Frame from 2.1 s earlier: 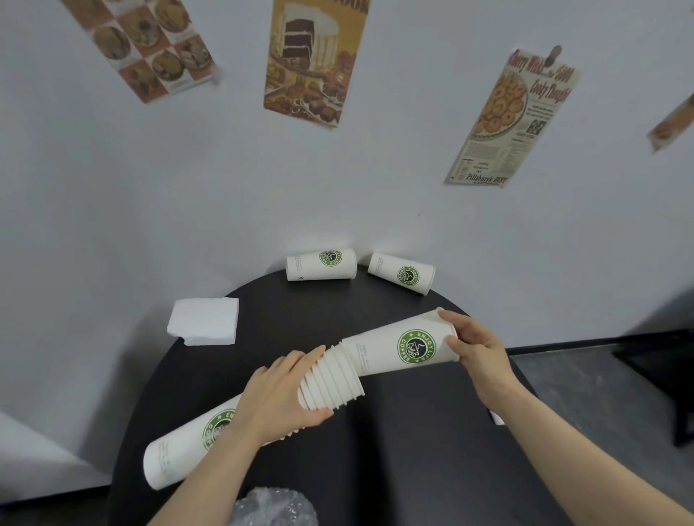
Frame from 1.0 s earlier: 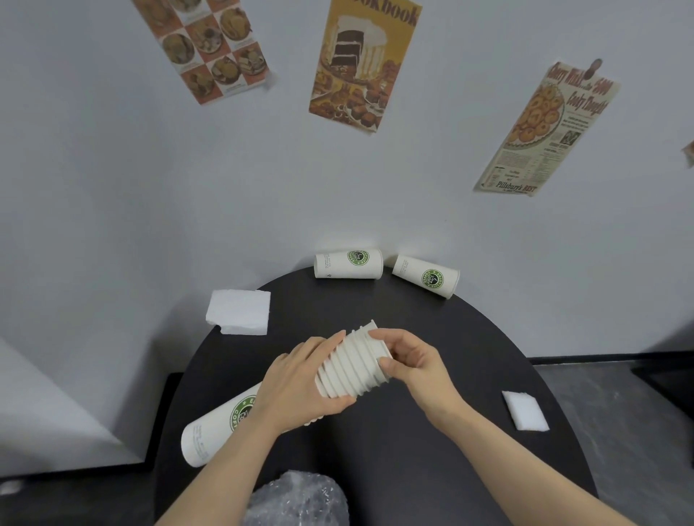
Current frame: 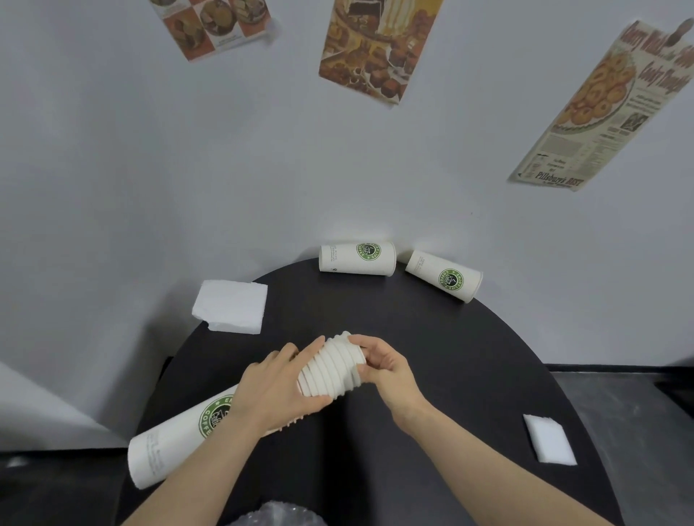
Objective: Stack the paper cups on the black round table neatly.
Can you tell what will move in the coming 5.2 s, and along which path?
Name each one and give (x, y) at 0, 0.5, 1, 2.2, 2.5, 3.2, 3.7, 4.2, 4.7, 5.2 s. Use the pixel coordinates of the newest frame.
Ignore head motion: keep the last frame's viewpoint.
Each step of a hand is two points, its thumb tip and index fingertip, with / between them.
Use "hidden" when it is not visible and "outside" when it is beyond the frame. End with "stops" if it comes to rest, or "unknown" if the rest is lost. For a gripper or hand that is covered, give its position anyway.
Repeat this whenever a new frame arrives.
stack of white paper cups: (249, 409) (255, 402) (255, 400) (248, 408) (251, 408) (313, 399) (320, 388) stops
white paper cup with green logo: (358, 258) (358, 258) (357, 264) (389, 363) (379, 365) (418, 373) (416, 363) hidden hidden hidden
white paper cup with green logo: (445, 275) (445, 275) (445, 275) (445, 275) (445, 275) (445, 275) (445, 275) (445, 275) (439, 280) (460, 316)
left hand: (331, 394)/(322, 327) (334, 389)/(328, 327) (335, 394)/(330, 334) (335, 394)/(331, 334) (337, 396)/(332, 334) (381, 406)/(378, 335) (387, 393)/(388, 326) (390, 389)/(388, 328) stops
right hand: (359, 373)/(346, 343) (395, 290)/(396, 269) (386, 283)/(381, 264) (422, 360)/(417, 341) (393, 366)/(390, 344) (417, 377)/(410, 351) (410, 364)/(404, 342) (465, 316)/(471, 294) (464, 295)/(467, 278) (496, 326)/(497, 307)

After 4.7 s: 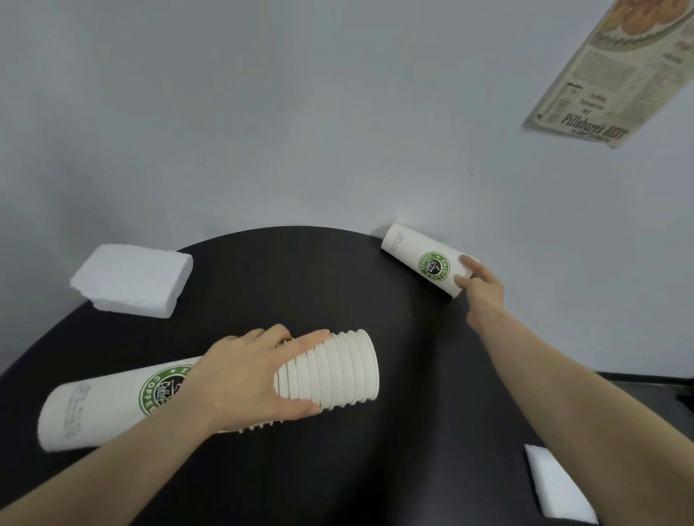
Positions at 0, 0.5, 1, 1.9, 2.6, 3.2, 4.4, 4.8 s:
stack of white paper cups: (211, 394) (216, 392) (218, 393) (214, 395) (223, 393) (258, 343) (227, 151) (232, 161)
white paper cup with green logo: (426, 260) (448, 308) (426, 349) (410, 361) (378, 368) hidden hidden hidden
left hand: (324, 401)/(330, 314) (319, 404)/(331, 317) (324, 403)/(332, 318) (318, 410)/(331, 320) (319, 411)/(331, 321) (331, 359)/(324, 244) (194, 37)/(173, 10) (203, 66)/(193, 34)
right hand: (456, 280)/(461, 259) (495, 323)/(497, 297) (469, 352)/(469, 326) (445, 371)/(451, 331) (369, 380)/(382, 328) (345, 339)/(399, 288) (212, 105)/(267, 38) (218, 118)/(265, 65)

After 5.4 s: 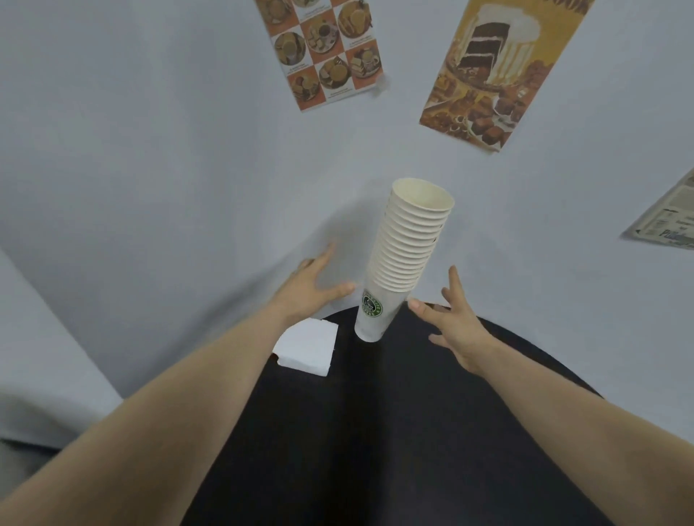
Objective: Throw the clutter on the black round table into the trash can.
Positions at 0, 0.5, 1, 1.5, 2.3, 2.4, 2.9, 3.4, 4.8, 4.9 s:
large chipped white foam block: (307, 346) (307, 346) (346, 382) (334, 433) outside outside outside outside outside outside
left hand: (356, 282)/(334, 239) (339, 365)/(323, 323) (370, 409)/(361, 369) (364, 488)/(354, 428) outside outside unknown
right hand: (406, 301)/(449, 265) (376, 481)/(390, 413) (371, 490)/(391, 415) outside/(579, 483) outside outside outside unknown

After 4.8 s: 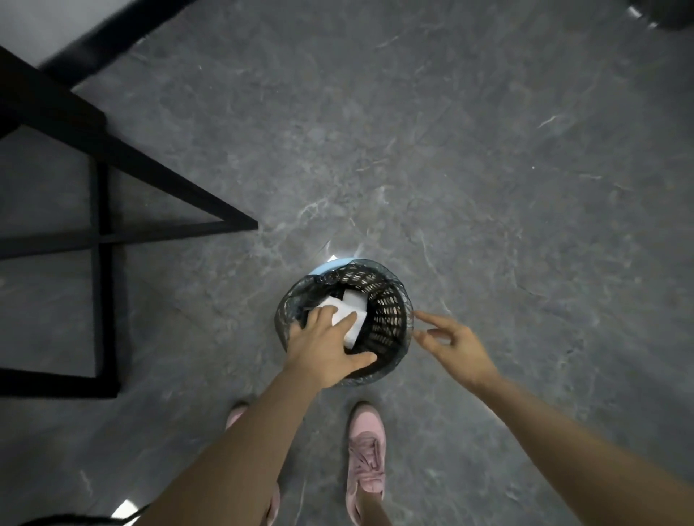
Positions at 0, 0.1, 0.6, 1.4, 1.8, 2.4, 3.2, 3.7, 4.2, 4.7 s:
rectangular white foam block: hidden hidden hidden hidden hidden hidden (671, 212) (569, 321) (373, 337) (360, 322)
clear bubble wrap: hidden hidden hidden hidden hidden hidden hidden (333, 270) (229, 307) (234, 339)
left hand: (374, 351)/(355, 309) (368, 343)/(355, 304) (294, 75)/outside unknown
right hand: (412, 333)/(410, 314) (418, 332)/(414, 311) (482, 194)/(476, 24) unknown

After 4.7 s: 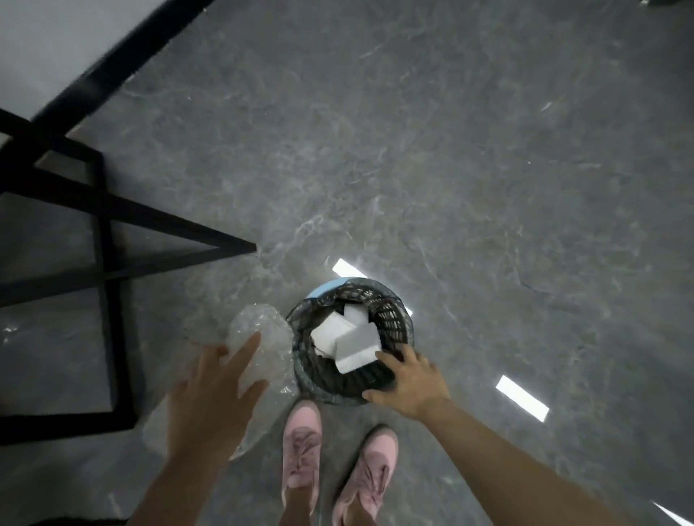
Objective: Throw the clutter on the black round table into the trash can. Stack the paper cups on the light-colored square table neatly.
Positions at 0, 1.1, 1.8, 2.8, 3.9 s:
clear bubble wrap: (233, 374) (335, 341) (332, 337) hidden hidden
left hand: (265, 386)/(258, 336) (345, 336)/(334, 310) (366, 352)/(360, 331) unknown
right hand: (364, 392)/(378, 349) (430, 385)/(426, 330) (420, 376)/(420, 331) unknown

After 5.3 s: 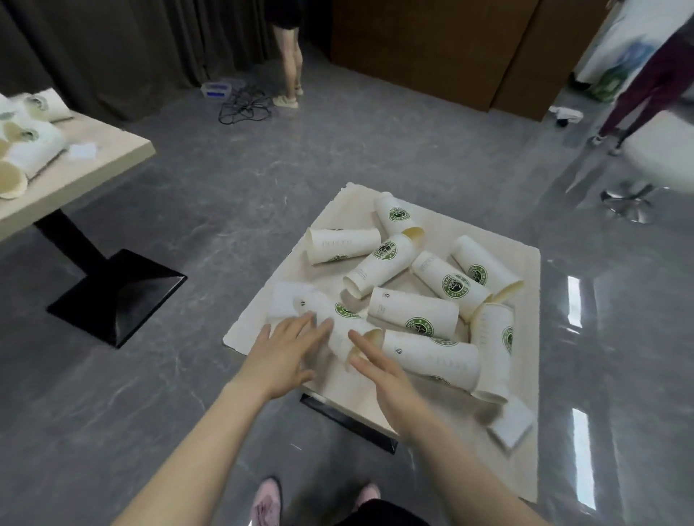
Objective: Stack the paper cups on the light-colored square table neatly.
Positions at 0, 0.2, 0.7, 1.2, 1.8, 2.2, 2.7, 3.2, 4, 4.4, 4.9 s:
white paper cup with green logo: (336, 323) (328, 337) (336, 340) (333, 334) (334, 339) (356, 352) (375, 357) (358, 363) (374, 358) (368, 366) (341, 366)
white paper cup with green logo: (430, 359) (430, 359) (430, 359) (424, 358) (436, 338) (420, 346) (431, 340) (410, 340) (433, 340) hidden hidden
white paper cup with green logo: (493, 350) (493, 350) (493, 350) (493, 350) (493, 350) (493, 350) (493, 350) (493, 350) (479, 323) (446, 341) (410, 335)
left hand: (315, 368)/(329, 312) (335, 371)/(360, 307) (353, 362)/(374, 298) (360, 348)/(372, 284) (359, 358)/(374, 291) (390, 371)/(411, 300) (433, 364)/(428, 303) (420, 362)/(406, 304) (437, 368)/(431, 304) (436, 376)/(431, 305) (414, 360)/(400, 296)
right hand: (345, 359)/(343, 334) (362, 353)/(353, 335) (475, 372)/(478, 350) (466, 378)/(463, 354) (487, 348)/(486, 324) (439, 344)/(434, 322) (497, 327)/(497, 306) (502, 316)/(492, 308) (527, 312)/(523, 296) (455, 344)/(442, 327) (459, 320)/(460, 304)

